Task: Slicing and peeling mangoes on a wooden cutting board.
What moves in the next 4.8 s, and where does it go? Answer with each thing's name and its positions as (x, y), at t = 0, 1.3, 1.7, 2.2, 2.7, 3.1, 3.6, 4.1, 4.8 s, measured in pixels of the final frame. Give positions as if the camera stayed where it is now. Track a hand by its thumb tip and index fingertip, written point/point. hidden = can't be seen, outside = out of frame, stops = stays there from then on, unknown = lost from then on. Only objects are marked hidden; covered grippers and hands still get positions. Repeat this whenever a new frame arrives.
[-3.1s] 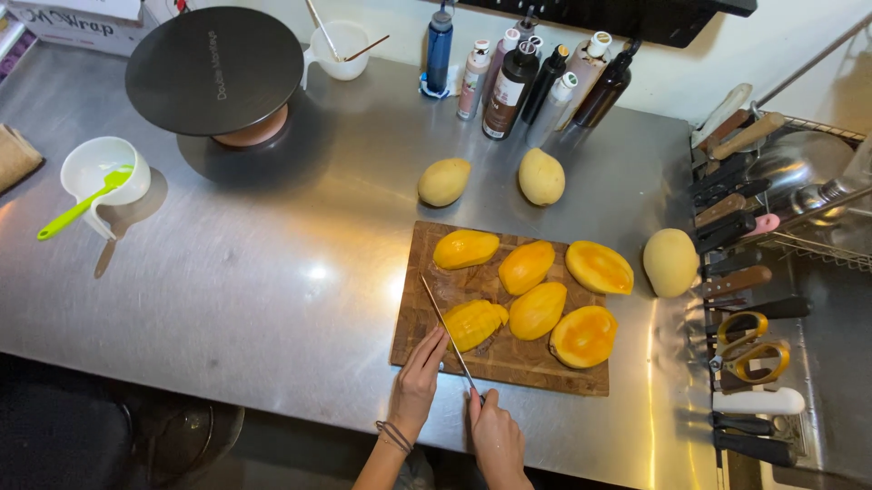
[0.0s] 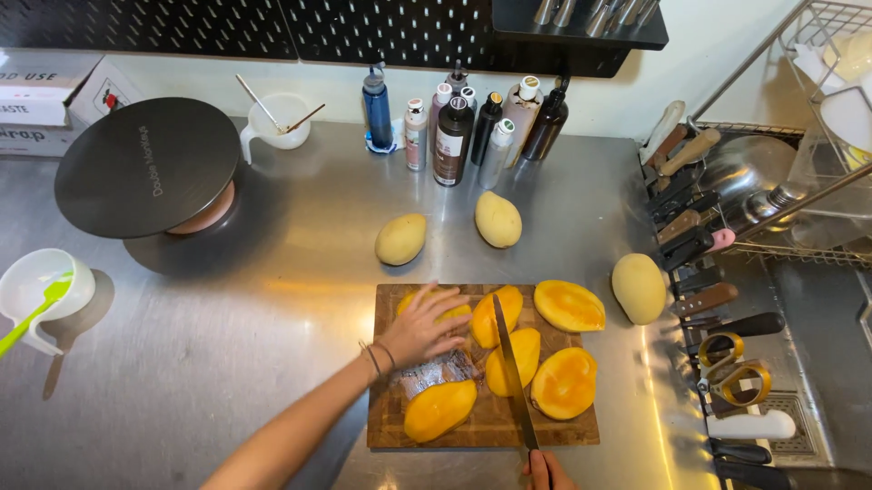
long kitchen knife: (515, 384) (464, 381) (465, 389) (451, 380) (453, 387) (446, 379) (445, 385) (435, 377) (435, 385)
peeled mango half: (440, 410) (379, 461) (366, 474) (347, 480) (350, 473) (341, 474) (340, 470) (331, 480) (328, 483)
left hand: (461, 348)/(467, 328) (434, 392)/(425, 363) (430, 391)/(420, 364) (430, 395)/(419, 366) (427, 394)/(416, 365) (426, 396)/(415, 368) (421, 397)/(410, 368) stops
right hand: (539, 451)/(530, 468) (498, 423)/(520, 432) (502, 438)/(525, 446) (486, 423)/(509, 432) (490, 438)/(512, 441) (476, 421)/(500, 432) (480, 436)/(502, 446) (465, 418)/(488, 429) (473, 438)/(495, 446)

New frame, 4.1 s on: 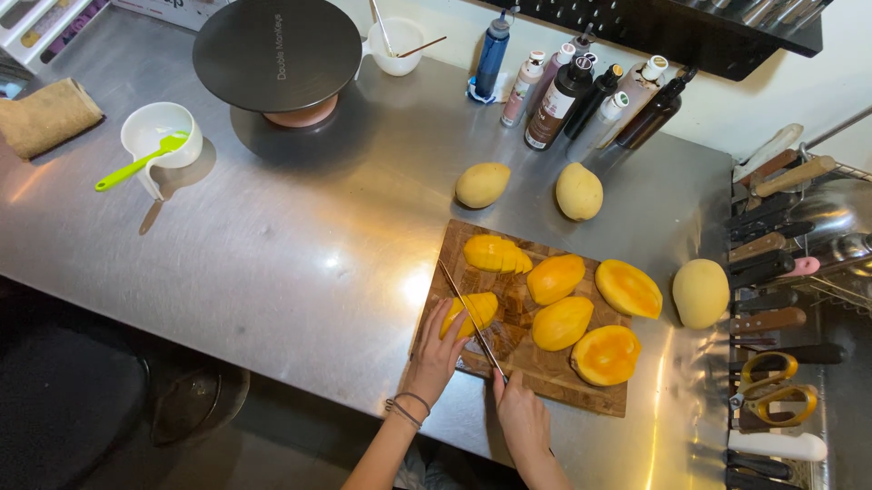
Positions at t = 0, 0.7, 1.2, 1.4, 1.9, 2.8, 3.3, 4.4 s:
long kitchen knife: (477, 329) (478, 335) (469, 326) (472, 324) (472, 340) (465, 342) (457, 331) (491, 328)
left hand: (465, 340)/(463, 308) (462, 343)/(460, 310) (459, 343)/(458, 312) (454, 343)/(454, 312) (453, 344)/(453, 314) (449, 344)/(448, 318) (449, 345)/(446, 318) (457, 335)/(454, 310)
right hand: (496, 374)/(514, 392) (502, 392)/(519, 407) (488, 372)/(507, 391) (491, 377)/(507, 394) (491, 393)/(509, 411) (483, 394)/(501, 411) (475, 377)/(492, 392) (512, 394)/(509, 396)

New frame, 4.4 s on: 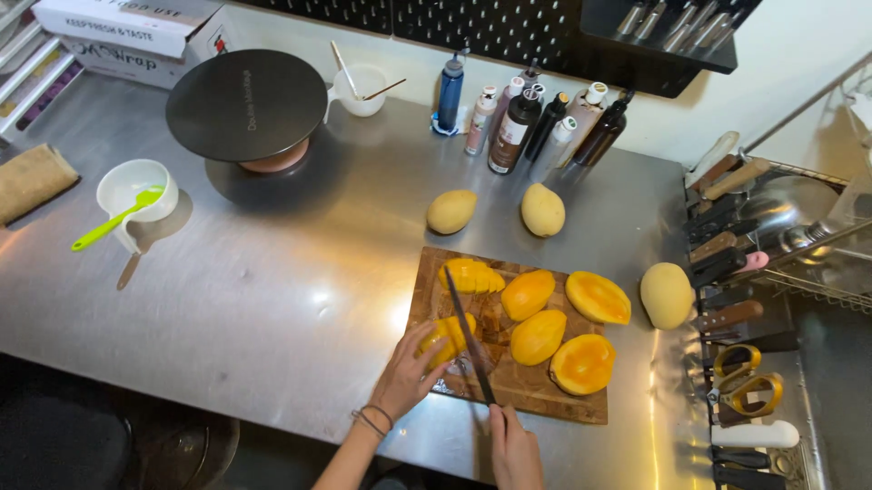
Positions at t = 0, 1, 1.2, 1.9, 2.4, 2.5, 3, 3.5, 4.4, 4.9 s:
long kitchen knife: (471, 346) (627, 359) (584, 381) (556, 382) (551, 396) (546, 388) (544, 392) (534, 382) (532, 391) (540, 407)
peeled mango half: (447, 339) (456, 308) stops
peeled mango half: (538, 336) (547, 339) (553, 332) (527, 361) (525, 365) (524, 364) (521, 367) stops
left hand: (436, 355)/(432, 331) (564, 349)/(567, 326) (564, 353)/(571, 331) (532, 384)/(541, 355) (528, 384)/(533, 355) (527, 385)/(531, 355) (521, 390)/(524, 359) (521, 391)/(523, 360) (514, 392)/(516, 360) (508, 391)/(512, 360)
right hand: (497, 410)/(495, 412) (584, 409)/(593, 421) (595, 420)/(592, 430) (591, 442)/(595, 449) (581, 453)/(599, 467) (576, 444)/(594, 459) (574, 452)/(592, 467) (559, 434)/(578, 449) (557, 445)/(576, 459) (571, 466)/(589, 480)

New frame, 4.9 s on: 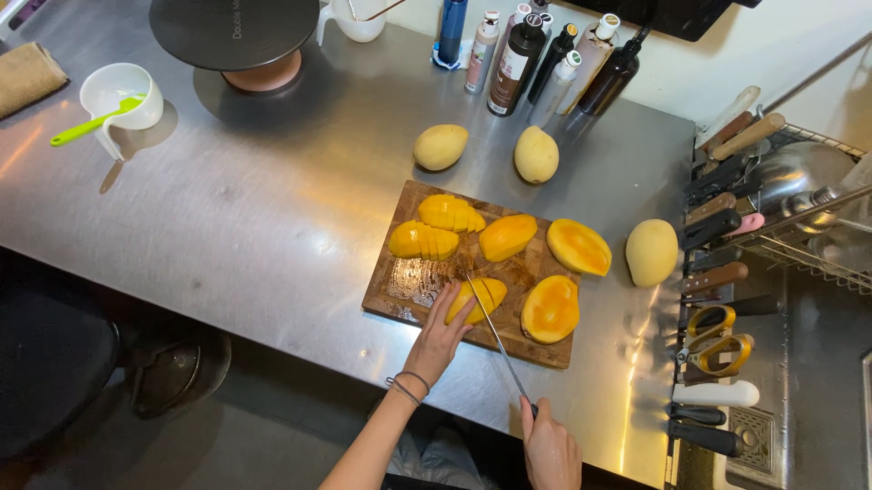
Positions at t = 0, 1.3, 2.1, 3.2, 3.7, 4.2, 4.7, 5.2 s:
long kitchen knife: (501, 348) (492, 347) (486, 348) (481, 343) (472, 344) (476, 342) (467, 343) (514, 329)
left hand: (468, 328)/(474, 298) (462, 329)/(466, 300) (455, 330)/(460, 304) (442, 331)/(453, 309) (435, 334)/(452, 308) (435, 333)/(447, 311) (429, 334)/(446, 311) (471, 327)/(475, 306)
right hand: (523, 404)/(539, 419) (510, 398)/(528, 416) (507, 403)/(525, 418) (501, 398)/(519, 410) (490, 396)/(509, 412) (493, 398)/(511, 408) (486, 397)/(504, 408) (524, 396)/(526, 402)

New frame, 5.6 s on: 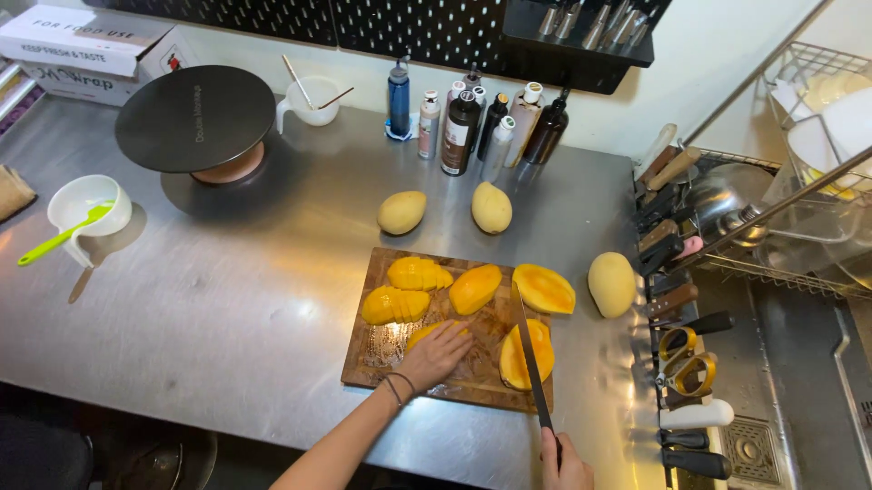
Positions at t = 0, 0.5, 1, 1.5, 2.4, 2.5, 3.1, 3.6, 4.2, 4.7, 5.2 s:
long kitchen knife: (533, 367) (529, 361) (527, 370) (516, 367) (505, 388) (499, 391) (499, 374) (497, 391) (495, 374) stops
peeled mango half: (394, 305) (394, 305) (369, 309) (396, 299) stops
peeled mango half: (436, 339) (388, 326) (388, 326) (395, 333) stops
peeled orange mango half: (476, 289) (475, 287) (470, 292) (470, 292) (476, 354) stops
left hand: (457, 354)/(468, 339) (467, 313)/(471, 296) (339, 298)/(350, 292) (395, 314)/(371, 275) (479, 382)/(485, 348) (473, 381)/(484, 350) (466, 377)/(488, 352) (468, 379)/(488, 353) (466, 378)/(488, 352) (462, 374)/(483, 349) (461, 376)/(481, 350)
right hand: (547, 434)/(548, 447) (541, 429)/(538, 444) (542, 442)/(534, 461) (504, 431)/(485, 456) (506, 462)/(514, 479) (503, 456)/(510, 479) (499, 431)/(512, 451) (495, 453)/(507, 478) (496, 434)/(508, 456) (493, 447)/(506, 467) (488, 425)/(502, 445)

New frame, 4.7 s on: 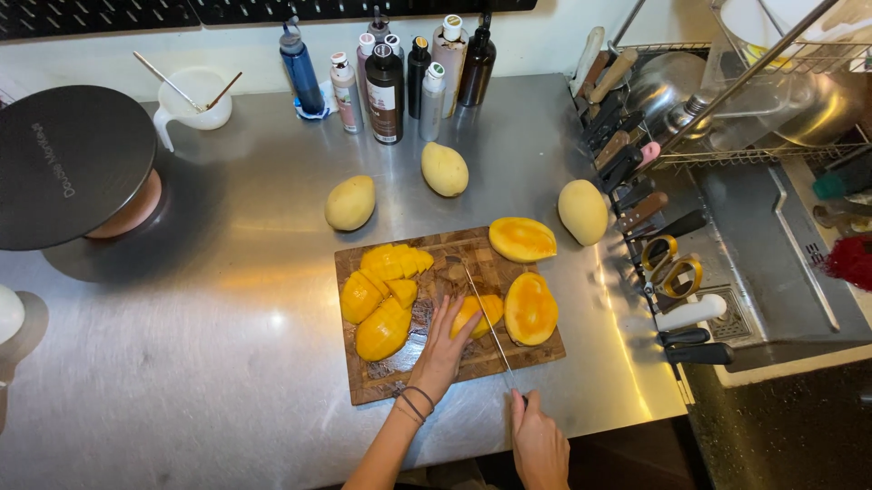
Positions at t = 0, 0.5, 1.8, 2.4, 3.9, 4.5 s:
long kitchen knife: (492, 333) (488, 327) (486, 329) (484, 346) (472, 334) (472, 353)
left hand: (466, 342)/(480, 312) (466, 344)/(478, 313) (446, 354)/(466, 318) (440, 356)/(466, 317) (455, 348)/(453, 322) (451, 347)/(451, 322)
right hand: (514, 396)/(530, 408) (502, 377)/(520, 389) (504, 386)/(517, 395) (500, 401)/(519, 411) (489, 387)/(504, 395) (490, 406)/(508, 418)

